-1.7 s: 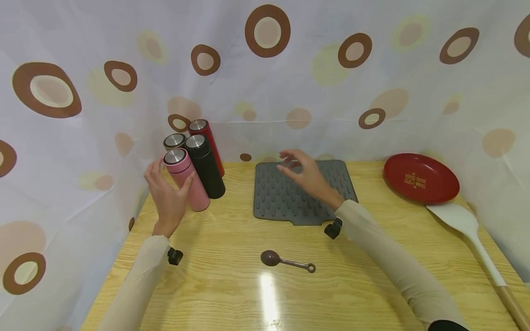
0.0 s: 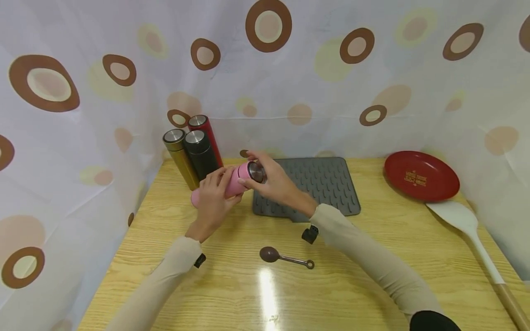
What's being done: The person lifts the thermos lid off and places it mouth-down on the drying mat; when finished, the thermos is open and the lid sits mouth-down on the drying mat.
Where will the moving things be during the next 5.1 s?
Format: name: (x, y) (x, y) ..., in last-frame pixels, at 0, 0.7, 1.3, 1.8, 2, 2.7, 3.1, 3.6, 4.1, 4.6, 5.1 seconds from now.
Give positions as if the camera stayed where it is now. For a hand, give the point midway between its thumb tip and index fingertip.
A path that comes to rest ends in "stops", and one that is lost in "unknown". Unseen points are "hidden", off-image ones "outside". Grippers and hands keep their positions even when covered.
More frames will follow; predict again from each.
pink thermos body: (220, 188) (227, 183) (236, 181) (239, 182) (239, 182) (243, 183) (245, 185) stops
pink thermos lid: (253, 173) (268, 169) (278, 172) (278, 176) (280, 177) (286, 177) (284, 179) (283, 178) (281, 179) (284, 180) (285, 183)
left hand: (246, 180) (253, 179) (261, 179) (264, 180) (265, 181) (269, 182) stops
right hand: (250, 168) (263, 168) (281, 164) (281, 176) (288, 161) (287, 165) (284, 182) (292, 156) (285, 187) (291, 188) (291, 191)

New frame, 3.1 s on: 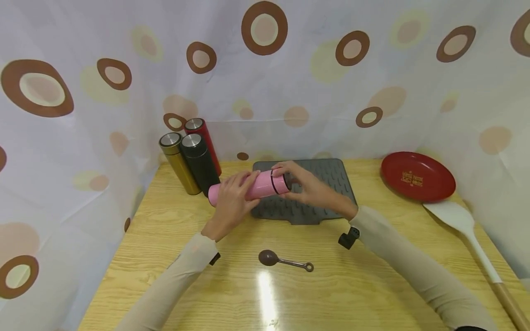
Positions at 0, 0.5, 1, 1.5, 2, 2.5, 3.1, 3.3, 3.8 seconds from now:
pink thermos body: (243, 188) (241, 187) (242, 186) (246, 188) (245, 189) (229, 186) (222, 181) (218, 183) (210, 185)
pink thermos lid: (282, 181) (281, 181) (279, 182) (282, 182) (283, 185) (317, 160) (333, 161) stops
left hand: (267, 186) (267, 186) (266, 186) (269, 184) (269, 187) (247, 184) (234, 176) (229, 175) (219, 177)
right hand: (282, 185) (289, 159) (283, 190) (289, 190) (289, 193) (316, 165) (330, 161) stops

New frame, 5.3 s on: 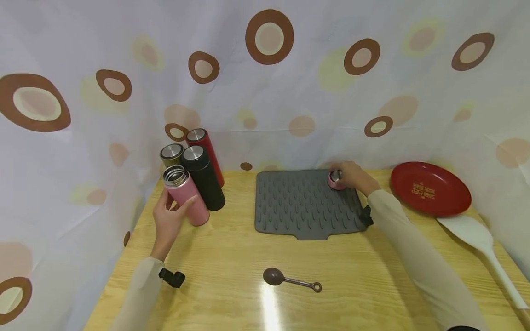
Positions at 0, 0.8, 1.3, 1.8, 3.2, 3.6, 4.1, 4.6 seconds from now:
black thermos body: (208, 185) (208, 185) (208, 185) (208, 185) (230, 186) (233, 188) (238, 187) (240, 187)
black thermos lid: (195, 156) (195, 156) (195, 156) (195, 156) (228, 162) (227, 157) (232, 157) (237, 159)
left hand: (196, 188) (196, 189) (191, 185) (192, 170) (240, 163) (238, 164) (242, 167) (247, 172)

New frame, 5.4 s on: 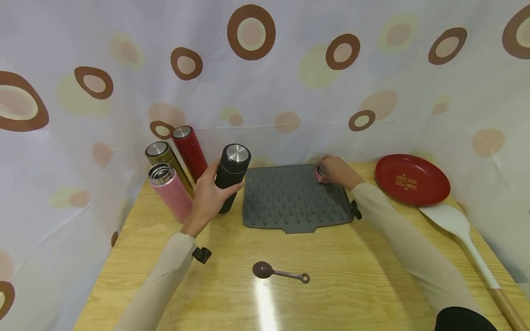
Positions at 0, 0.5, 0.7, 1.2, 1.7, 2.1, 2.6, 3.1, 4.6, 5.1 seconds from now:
black thermos body: (229, 186) (237, 184) (232, 187) (233, 194) (235, 196) (238, 198) (239, 204) stops
black thermos lid: (236, 157) (256, 168) (269, 177) (277, 191) (284, 195) (284, 202) (286, 204) (282, 204) (281, 206) (281, 200)
left hand: (244, 170) (250, 176) (257, 182) (265, 192) (271, 196) (273, 200) (274, 204) (271, 201) stops
right hand: (322, 174) (302, 159) (288, 159) (279, 187) (288, 190) (288, 206) (286, 203) (289, 207) (284, 217) (288, 188)

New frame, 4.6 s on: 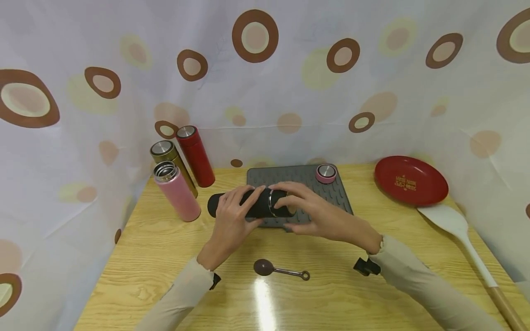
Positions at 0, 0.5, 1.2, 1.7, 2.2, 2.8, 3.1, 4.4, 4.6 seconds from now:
black thermos body: (241, 204) (240, 202) (243, 199) (245, 197) (239, 186) (225, 180) (222, 177) (212, 173) (211, 173)
black thermos lid: (282, 203) (283, 198) (299, 191) (304, 187) (317, 176) (332, 184) (329, 192) stops
left hand: (271, 202) (271, 200) (263, 196) (262, 193) (249, 182) (235, 170) (230, 166) (216, 165) (216, 165)
right hand: (285, 214) (289, 186) (299, 195) (305, 188) (317, 175) (331, 182) (329, 191) (326, 190) (324, 188)

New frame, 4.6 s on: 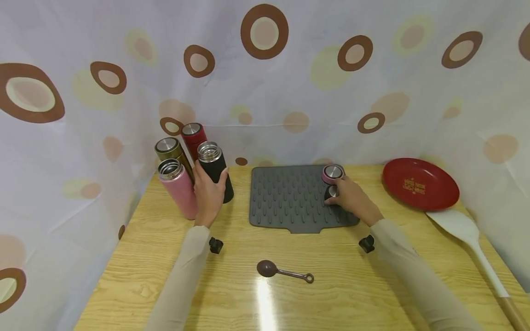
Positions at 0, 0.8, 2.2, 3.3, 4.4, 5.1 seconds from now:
gold thermos: (176, 157) (176, 157) (176, 157) (172, 158) (146, 154) (128, 121)
left hand: (221, 163) (221, 151) (183, 145) (177, 148) (158, 142) (142, 111)

